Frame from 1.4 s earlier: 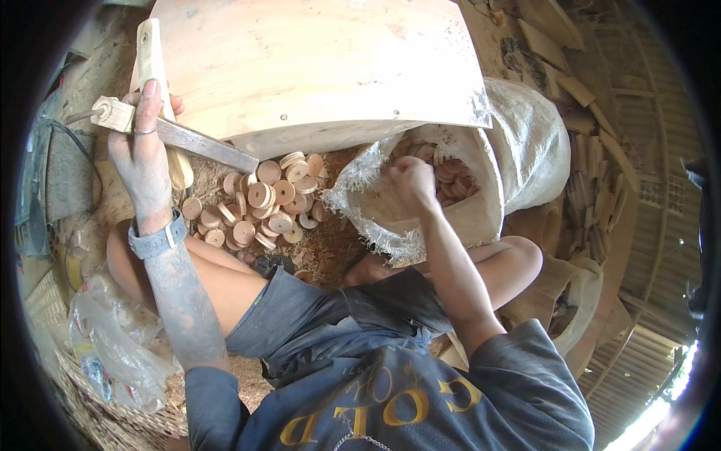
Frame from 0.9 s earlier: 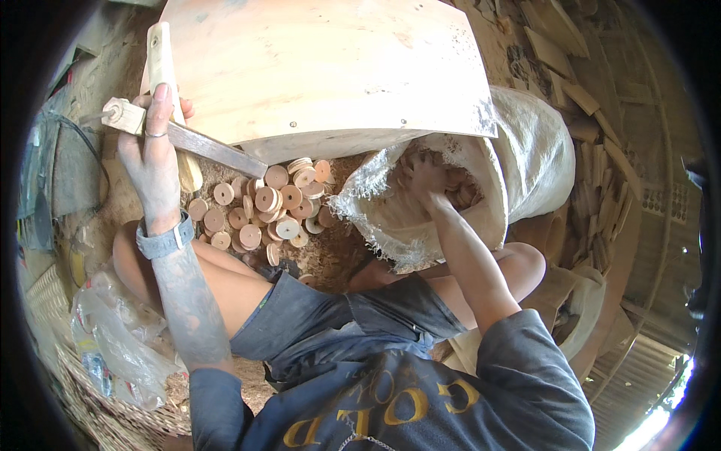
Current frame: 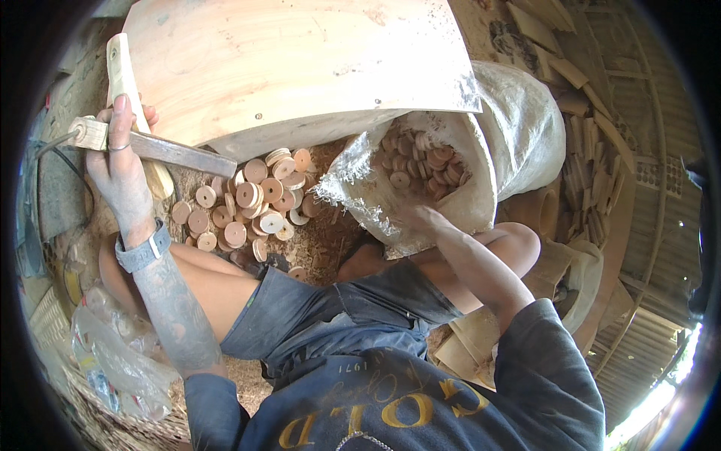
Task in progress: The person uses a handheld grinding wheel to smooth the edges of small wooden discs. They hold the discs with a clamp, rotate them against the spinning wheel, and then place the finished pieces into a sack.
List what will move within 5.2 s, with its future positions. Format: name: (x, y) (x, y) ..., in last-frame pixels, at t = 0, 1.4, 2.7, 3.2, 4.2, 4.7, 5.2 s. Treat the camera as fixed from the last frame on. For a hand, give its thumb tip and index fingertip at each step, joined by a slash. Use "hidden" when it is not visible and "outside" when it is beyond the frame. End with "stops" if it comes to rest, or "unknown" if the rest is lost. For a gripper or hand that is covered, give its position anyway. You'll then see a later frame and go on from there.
handful of wooden discs: hidden (412, 164) (291, 170) hidden hidden hidden hidden
handful of wooden discs: hidden hidden hidden hidden hidden (440, 166) (331, 155)
right hand: (393, 218)/(393, 207) (405, 165)/(419, 152) (299, 175)/(292, 165) (372, 180)/(376, 172) (447, 178)/(444, 164) (444, 167)/(446, 159) (346, 160)/(352, 143)

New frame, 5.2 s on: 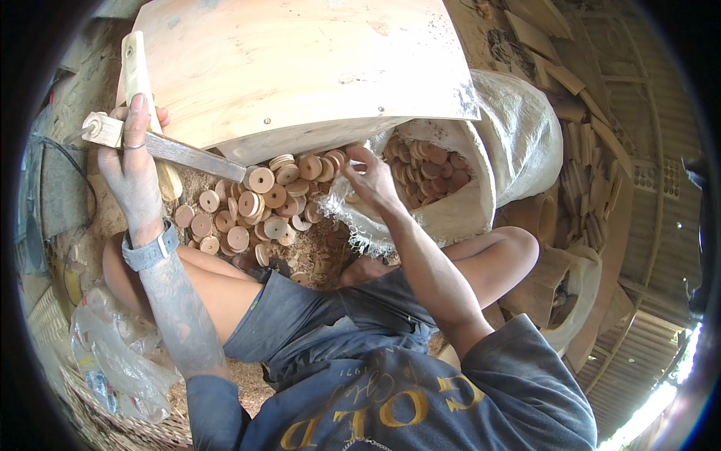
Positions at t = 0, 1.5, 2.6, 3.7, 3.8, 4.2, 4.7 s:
handful of wooden discs: hidden hidden hidden hidden hidden (441, 179) (372, 179)
right hand: (349, 167)/(354, 151) (444, 196)/(447, 190) (428, 202)/(432, 185) (417, 202)/(420, 172) (412, 201)/(419, 174) (439, 166)/(445, 163) (383, 161)/(367, 167)

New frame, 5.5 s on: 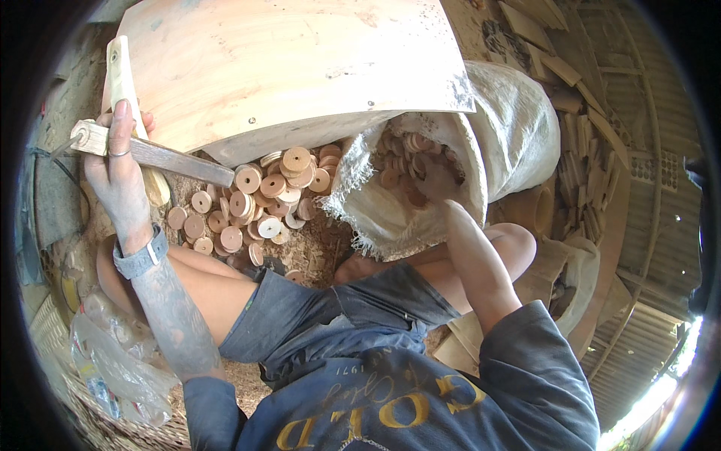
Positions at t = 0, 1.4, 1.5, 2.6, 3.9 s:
right hand: (418, 177)/(425, 159) (381, 166)/(356, 162) (369, 165)/(344, 162) (427, 175)/(426, 163) (414, 181)/(421, 165)

